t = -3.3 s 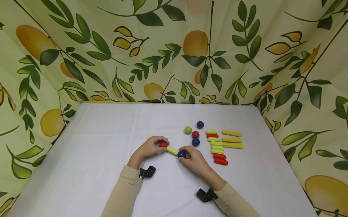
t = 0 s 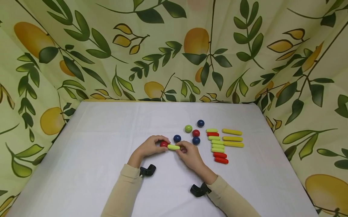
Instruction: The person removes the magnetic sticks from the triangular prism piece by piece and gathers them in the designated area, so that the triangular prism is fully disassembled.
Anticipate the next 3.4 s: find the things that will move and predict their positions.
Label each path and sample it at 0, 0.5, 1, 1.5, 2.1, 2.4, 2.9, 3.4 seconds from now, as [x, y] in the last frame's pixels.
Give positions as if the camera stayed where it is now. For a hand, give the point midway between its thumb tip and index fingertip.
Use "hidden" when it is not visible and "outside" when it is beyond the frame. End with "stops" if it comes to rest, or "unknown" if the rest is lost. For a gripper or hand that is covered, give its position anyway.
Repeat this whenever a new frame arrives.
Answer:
short lime green magnetic stick: [173, 147] [174, 148] [193, 152] [221, 168] stops
red magnetic ball: [164, 145] [165, 145] [164, 144] [164, 144] [164, 144] [164, 144] [164, 142] [167, 130]
left hand: [170, 147] [171, 148] [170, 147] [170, 146] [170, 146] [170, 146] [171, 144] [173, 131]
right hand: [177, 149] [179, 150] [199, 155] [228, 170] [230, 168] [221, 165] [190, 158] [186, 162]

